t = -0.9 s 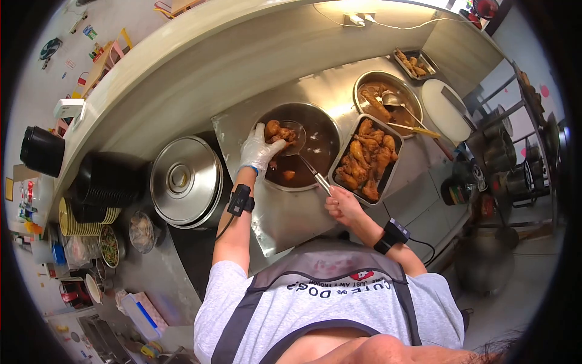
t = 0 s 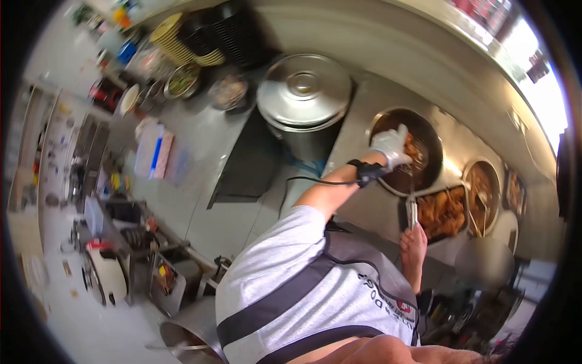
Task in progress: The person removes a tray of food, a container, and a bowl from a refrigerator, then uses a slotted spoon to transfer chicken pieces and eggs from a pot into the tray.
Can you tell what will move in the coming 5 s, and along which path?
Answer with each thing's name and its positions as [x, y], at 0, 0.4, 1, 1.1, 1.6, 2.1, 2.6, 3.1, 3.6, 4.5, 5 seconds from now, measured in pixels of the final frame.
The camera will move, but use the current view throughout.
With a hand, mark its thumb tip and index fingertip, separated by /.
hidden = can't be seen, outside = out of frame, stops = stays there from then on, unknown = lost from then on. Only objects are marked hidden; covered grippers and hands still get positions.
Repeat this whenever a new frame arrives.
metal slotted spoon: [412, 187] [423, 193] [461, 252] [461, 252] [461, 250] [470, 253] [476, 250] [444, 191] [404, 179] [404, 159] [411, 180]
scoop of braised chicken pieces: [410, 148] [421, 157] [468, 220] [467, 222] [464, 223] [465, 225] [462, 219] hidden hidden hidden hidden
small handful of braised chicken: [384, 164] [384, 164] [384, 164] [384, 164] [384, 164] [384, 164] [384, 164] [384, 164] [384, 164] [392, 135] [402, 136]
left hand: [407, 160]/[400, 127] [417, 165]/[413, 141] [457, 228]/[461, 203] [456, 229]/[461, 205] [452, 227]/[460, 205] [456, 230]/[463, 212] [453, 222]/[461, 209] [412, 145]/[411, 136] [395, 123]/[394, 117] [395, 129]/[408, 121] [405, 154]/[408, 150]
right hand: [417, 224]/[411, 216] [418, 228]/[416, 232] [441, 287]/[440, 278] [440, 286]/[441, 279] [431, 286]/[442, 280] [440, 285]/[448, 281] [454, 284]/[455, 275] [441, 226]/[441, 222] [408, 196]/[402, 199] [405, 190]/[400, 186] [409, 214]/[404, 209]

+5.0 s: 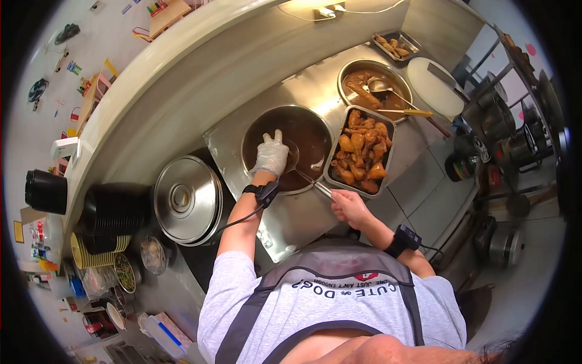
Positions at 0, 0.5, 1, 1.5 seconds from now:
small handful of braised chicken: [270, 144] [275, 137] [334, 144] [346, 143]
left hand: [283, 156]/[283, 151] [286, 132]/[285, 127] [355, 149]/[354, 142] [368, 173]/[367, 148]
right hand: [332, 193]/[326, 194] [324, 194]/[325, 200] [335, 215]/[336, 205] [374, 222]/[368, 219]

